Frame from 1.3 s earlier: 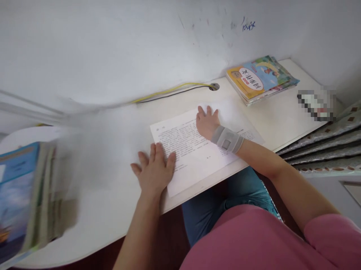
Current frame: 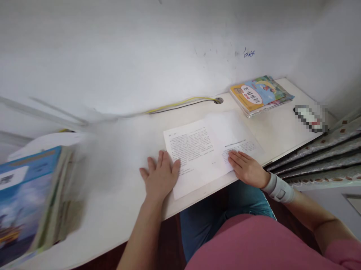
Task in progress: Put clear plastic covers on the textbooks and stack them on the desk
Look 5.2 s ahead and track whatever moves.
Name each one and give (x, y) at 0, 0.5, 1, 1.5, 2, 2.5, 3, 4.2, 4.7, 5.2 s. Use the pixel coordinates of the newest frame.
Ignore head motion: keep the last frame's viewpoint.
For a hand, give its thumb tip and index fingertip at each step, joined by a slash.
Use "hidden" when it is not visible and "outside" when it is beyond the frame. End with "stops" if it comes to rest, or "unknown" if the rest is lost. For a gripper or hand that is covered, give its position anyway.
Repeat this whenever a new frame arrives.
green illustrated textbook: (208, 152) (211, 151) (214, 152) (214, 150) (217, 146) (222, 145) (226, 141) (231, 137) (227, 138) (225, 140)
clear plastic book cover: (213, 150) (215, 149) (217, 150) (216, 149) (215, 151) (215, 151) (215, 151) (200, 153) (199, 153) (204, 150)
left hand: (177, 161)/(166, 153) (177, 161)/(166, 152) (173, 162)/(171, 165) (174, 161)/(169, 155) (219, 130)/(217, 119) (191, 148)/(182, 143) (227, 130)/(231, 138) (218, 154)/(213, 146) (222, 155)/(213, 142) (191, 168)/(190, 155)
right hand: (236, 168)/(228, 160) (240, 165)/(232, 159) (220, 163)/(217, 154) (221, 163)/(216, 154) (263, 122)/(242, 124) (249, 141)/(247, 127) (239, 157)/(232, 137) (238, 150)/(233, 140) (245, 140)/(240, 119) (206, 159)/(185, 148)

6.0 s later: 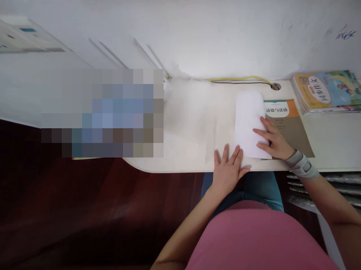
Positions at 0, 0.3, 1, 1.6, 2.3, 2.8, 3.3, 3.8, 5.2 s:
green illustrated textbook: (269, 128) (268, 129) (265, 130) (265, 130) (266, 134) (264, 135) (263, 132) stops
left hand: (248, 169)/(243, 152) (234, 157)/(234, 146) (237, 158)/(236, 146) (238, 158)/(237, 146) (239, 158)/(237, 143) (236, 156)/(235, 145) (232, 152)/(236, 143) (249, 143)/(248, 133) (259, 155)/(249, 133)
right hand: (256, 146)/(252, 132) (253, 153)/(248, 143) (241, 116)/(240, 105) (235, 109)/(236, 105) (237, 107)/(236, 106) (242, 103)/(239, 97) outside (336, 135)/(332, 123) (251, 137)/(250, 121)

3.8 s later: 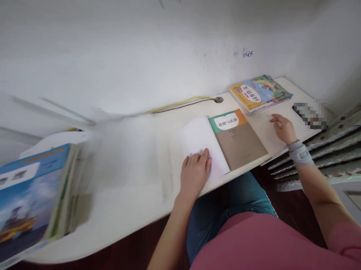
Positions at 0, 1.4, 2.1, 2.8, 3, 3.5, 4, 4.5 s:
left hand: (209, 160)/(206, 150) (221, 168)/(207, 150) (221, 182)/(215, 162) (220, 150)/(218, 141) (221, 154)/(215, 141) (225, 156)/(218, 144) (222, 157)/(218, 145) (221, 157)/(216, 143)
right hand: (276, 123)/(271, 116) (209, 154)/(204, 138) (210, 165)/(202, 149) (200, 121)/(196, 118) (198, 127)/(193, 121) (197, 130)/(194, 126) (194, 133)/(192, 126) (197, 128)/(195, 122)

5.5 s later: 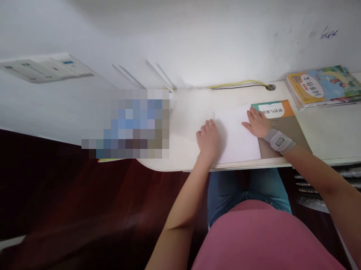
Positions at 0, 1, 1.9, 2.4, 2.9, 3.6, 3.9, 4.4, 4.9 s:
clear plastic book cover: (237, 135) (266, 129) (259, 130) (260, 133) (260, 136) (255, 137) stops
left hand: (212, 133)/(212, 123) (251, 134)/(247, 117) (239, 119)/(233, 106) (255, 130)/(251, 116) (234, 131)/(228, 123) (228, 113)/(226, 113) (228, 113)/(226, 108) (259, 125)/(251, 116) (244, 122)/(239, 114)
right hand: (242, 123)/(248, 112) (286, 129)/(293, 118) (289, 114)/(302, 100) (275, 138)/(280, 124) (284, 114)/(285, 119) (278, 108)/(279, 107) (276, 108)/(276, 107) (277, 105)/(278, 103) (252, 124)/(252, 113)

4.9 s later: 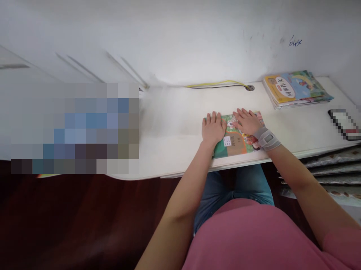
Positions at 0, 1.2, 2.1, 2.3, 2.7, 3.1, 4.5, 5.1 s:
green illustrated textbook: (237, 134) (235, 136) (233, 131) (233, 130) (233, 129) (234, 131) (239, 138) (255, 108)
clear plastic book cover: (237, 134) (235, 136) (233, 131) (233, 130) (233, 129) (234, 131) (239, 138) (255, 108)
left hand: (225, 122)/(220, 114) (202, 120)/(199, 112) (213, 119)/(208, 121) (213, 117)/(208, 122) (209, 114)/(207, 117) (210, 112)/(207, 116) (211, 129)/(210, 134) (216, 118)/(218, 113)
right hand: (233, 124)/(234, 113) (243, 120)/(243, 115) (245, 114)/(243, 115) (247, 113)/(245, 116) (248, 112)/(247, 116) (258, 107)/(265, 116) (247, 118)/(249, 118) unknown

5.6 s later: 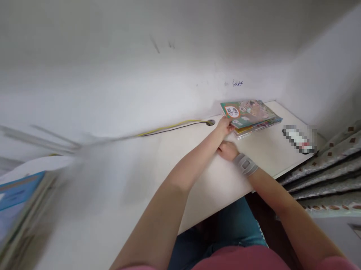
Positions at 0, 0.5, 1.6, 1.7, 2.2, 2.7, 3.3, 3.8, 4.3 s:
clear plastic book cover: hidden hidden (127, 172) (127, 172) (171, 166) (197, 171) (195, 174) stops
blue physics textbook: (14, 206) (14, 206) (14, 206) (14, 206) (14, 206) (14, 206) outside outside (129, 149)
left hand: (234, 119)/(234, 115) (238, 118)/(236, 119) (146, 189)/(138, 181) (150, 191)/(144, 182) (109, 198)/(131, 189) (125, 227)/(126, 216) (35, 246)/(27, 234) outside outside

